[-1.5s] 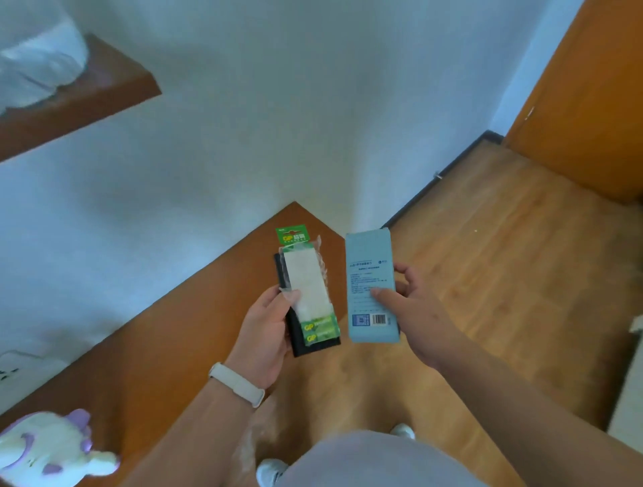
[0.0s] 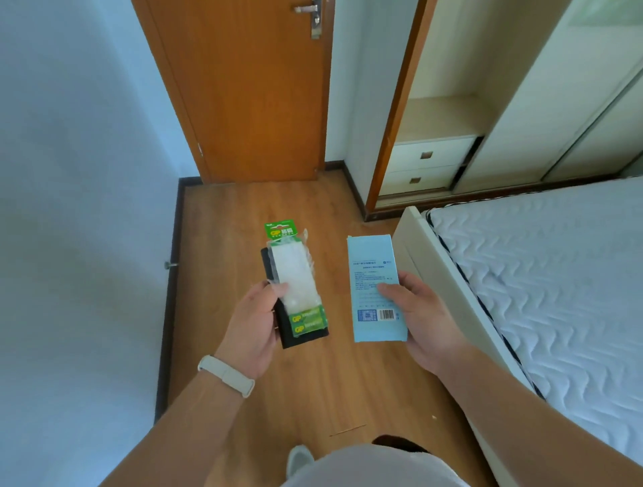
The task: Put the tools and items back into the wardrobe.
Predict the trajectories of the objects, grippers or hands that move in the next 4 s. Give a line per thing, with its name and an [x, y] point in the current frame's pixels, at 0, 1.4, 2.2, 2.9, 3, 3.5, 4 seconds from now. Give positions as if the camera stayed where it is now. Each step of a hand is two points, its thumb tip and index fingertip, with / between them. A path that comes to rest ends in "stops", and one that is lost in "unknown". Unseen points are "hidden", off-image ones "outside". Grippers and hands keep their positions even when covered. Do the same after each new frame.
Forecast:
light blue box: [376, 288] [447, 105] [436, 59] [482, 52] [490, 51] [497, 44] [482, 44]
green battery pack with white packet: [296, 278] [407, 111] [411, 67] [458, 61] [464, 57] [464, 47] [450, 50]
flat black case: [282, 310] [397, 121] [400, 71] [449, 65] [456, 62] [460, 54] [447, 57]
left hand: [286, 289]/[293, 281] [402, 111]/[406, 112] [406, 65]/[411, 68] [454, 62]/[455, 64] [461, 58]/[463, 60] [463, 47]/[462, 51] [451, 51]/[449, 52]
right hand: [377, 286]/[375, 273] [447, 107]/[445, 104] [438, 62]/[437, 61] [482, 55]/[480, 53] [491, 53]/[487, 53] [496, 46]/[492, 46] [482, 46]/[480, 49]

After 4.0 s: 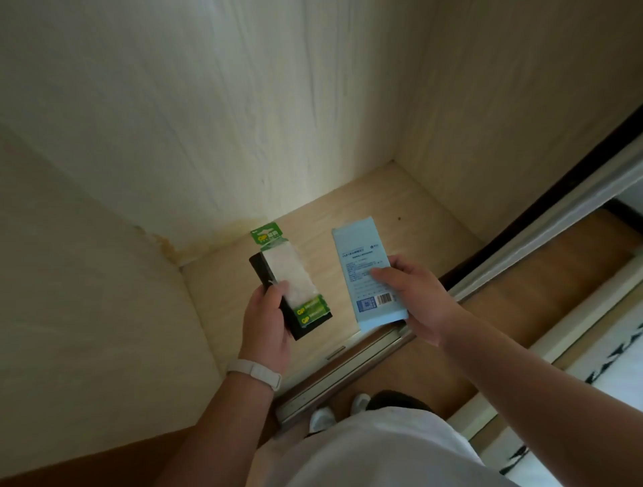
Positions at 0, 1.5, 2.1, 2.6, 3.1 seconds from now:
light blue box: [369, 273] [352, 275] stops
green battery pack with white packet: [289, 274] [317, 295] [315, 291] [314, 289] [321, 287]
flat black case: [284, 306] [314, 309] [312, 305] [306, 308] [294, 313]
left hand: [290, 286]/[288, 273] [315, 301]/[313, 297] [314, 298]/[312, 293] [300, 303]/[301, 301] [290, 308]/[289, 311]
right hand: [371, 274]/[367, 271] [355, 277]/[355, 272] [337, 284]/[339, 280] [323, 300]/[321, 291] [331, 299]/[332, 294]

